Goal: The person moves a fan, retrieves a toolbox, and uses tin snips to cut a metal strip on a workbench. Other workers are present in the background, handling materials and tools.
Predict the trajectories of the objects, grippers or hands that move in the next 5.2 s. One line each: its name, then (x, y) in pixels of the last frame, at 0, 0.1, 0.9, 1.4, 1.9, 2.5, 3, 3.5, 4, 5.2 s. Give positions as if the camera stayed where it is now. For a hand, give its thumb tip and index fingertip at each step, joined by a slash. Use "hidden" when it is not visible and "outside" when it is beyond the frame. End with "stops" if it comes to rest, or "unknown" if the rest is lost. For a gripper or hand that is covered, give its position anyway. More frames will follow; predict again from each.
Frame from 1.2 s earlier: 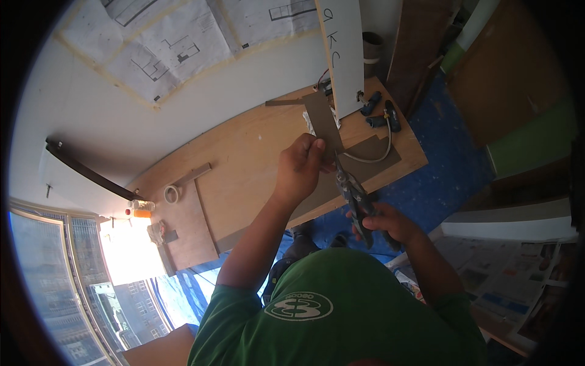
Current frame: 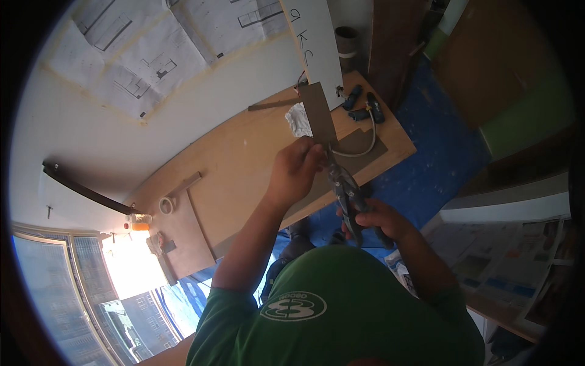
flat gray-brown strip: (319, 114) (317, 115) (312, 110) (310, 108) (305, 114) (304, 122) (300, 121) (303, 122) (306, 122) (314, 127)
dark-handled tin snips: (345, 189) (343, 189) (341, 185) (341, 184) (341, 187) (340, 197) (339, 198) (341, 197) (343, 198) (343, 201)
left hand: (317, 146)/(319, 155) (316, 148)/(318, 157) (309, 145)/(314, 154) (309, 143)/(313, 152) (306, 140)/(307, 154) (303, 148)/(301, 164) (301, 149)/(295, 165) (300, 150)/(300, 163) (302, 149)/(304, 166) (310, 162)/(305, 174)
right hand: (358, 220)/(341, 215) (358, 221)/(340, 216) (356, 219)/(339, 215) (356, 217)/(340, 214) (355, 220)/(342, 218) (357, 230)/(341, 224) (355, 230)/(341, 228) (354, 229)/(345, 228) (355, 230)/(341, 223) (354, 234)/(339, 225)

